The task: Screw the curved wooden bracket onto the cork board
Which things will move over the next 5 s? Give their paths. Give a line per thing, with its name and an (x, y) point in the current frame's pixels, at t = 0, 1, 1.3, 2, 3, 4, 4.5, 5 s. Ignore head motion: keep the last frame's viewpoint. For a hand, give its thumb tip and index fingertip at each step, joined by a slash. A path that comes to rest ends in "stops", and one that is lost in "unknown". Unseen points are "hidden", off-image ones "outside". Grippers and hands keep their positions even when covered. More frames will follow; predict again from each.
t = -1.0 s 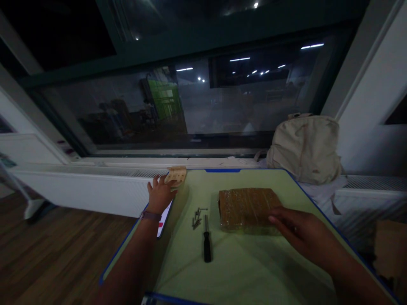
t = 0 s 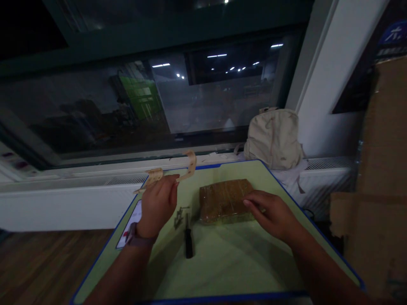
curved wooden bracket: (185, 175) (229, 203) (235, 209) (216, 196) (236, 213) (262, 217) (261, 196) (259, 206)
left hand: (179, 184)/(179, 177) (210, 221)/(223, 222) (219, 223)/(226, 220) (197, 200)/(186, 177) (226, 232)/(224, 224) (233, 229)/(229, 232) (249, 216)/(243, 190) (235, 237)/(240, 203)
right hand: (245, 201)/(240, 205) (241, 201)/(237, 199) (251, 192)/(245, 181) (237, 211)/(243, 200) (247, 188)/(243, 181) (255, 182)/(251, 181) (242, 171)/(245, 174) (240, 179)/(243, 182)

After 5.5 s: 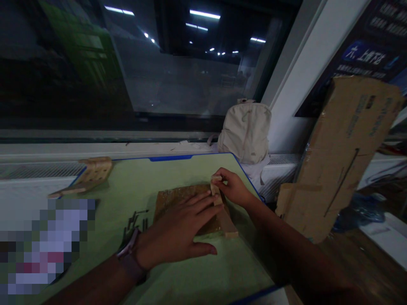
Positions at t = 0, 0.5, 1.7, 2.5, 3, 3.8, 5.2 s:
small dark screw: hidden hidden hidden (225, 183) (223, 193) (217, 192) hidden
left hand: (216, 252)/(227, 208) (221, 243)/(224, 211) (220, 239)/(223, 209) (216, 229)/(224, 208) (212, 222)/(226, 208) (211, 228)/(227, 212) (220, 233)/(225, 212)
right hand: (212, 181)/(215, 183) (217, 188)/(215, 182) unknown

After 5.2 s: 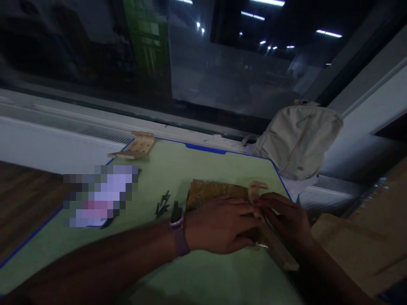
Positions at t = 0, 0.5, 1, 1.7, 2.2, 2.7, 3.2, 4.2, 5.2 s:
curved wooden bracket: (265, 227) (262, 222) (262, 219) (261, 222) (261, 219) (260, 217) (257, 219) (251, 244) (255, 251)
black-handled screwdriver: outside outside outside (150, 266) outside hidden outside (327, 231) (304, 240)
left hand: (255, 247)/(263, 225) (260, 242)/(265, 227) (255, 235)/(263, 224) (252, 236)/(261, 223) (253, 237)/(262, 224) (251, 236)/(260, 223) (228, 253)/(253, 221) (218, 281)/(247, 243) (218, 274)/(250, 249)

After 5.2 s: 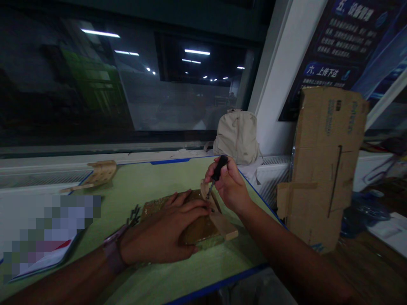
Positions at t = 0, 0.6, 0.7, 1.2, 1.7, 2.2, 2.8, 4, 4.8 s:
right hand: (223, 164)/(215, 162) (210, 172)/(214, 160) (209, 173)/(218, 153) (215, 171)/(216, 158) (218, 169)/(216, 158) (216, 171)/(212, 158) (213, 172)/(213, 158) (216, 170)/(211, 160) (215, 171)/(206, 160)

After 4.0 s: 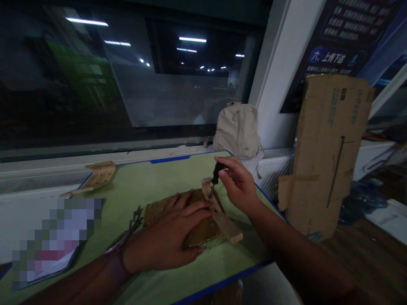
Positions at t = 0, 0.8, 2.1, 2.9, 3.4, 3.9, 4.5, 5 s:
left hand: (197, 250)/(214, 215) (196, 249)/(214, 213) (199, 247)/(221, 217) stops

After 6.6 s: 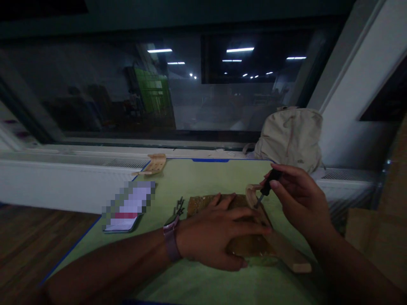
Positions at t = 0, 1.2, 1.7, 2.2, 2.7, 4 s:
small dark screw: (257, 206) (266, 205) stops
left hand: (247, 273)/(271, 232) (238, 263)/(268, 233) (241, 266)/(271, 235) (241, 265)/(270, 234) (241, 265)/(270, 234) (239, 262)/(270, 234)

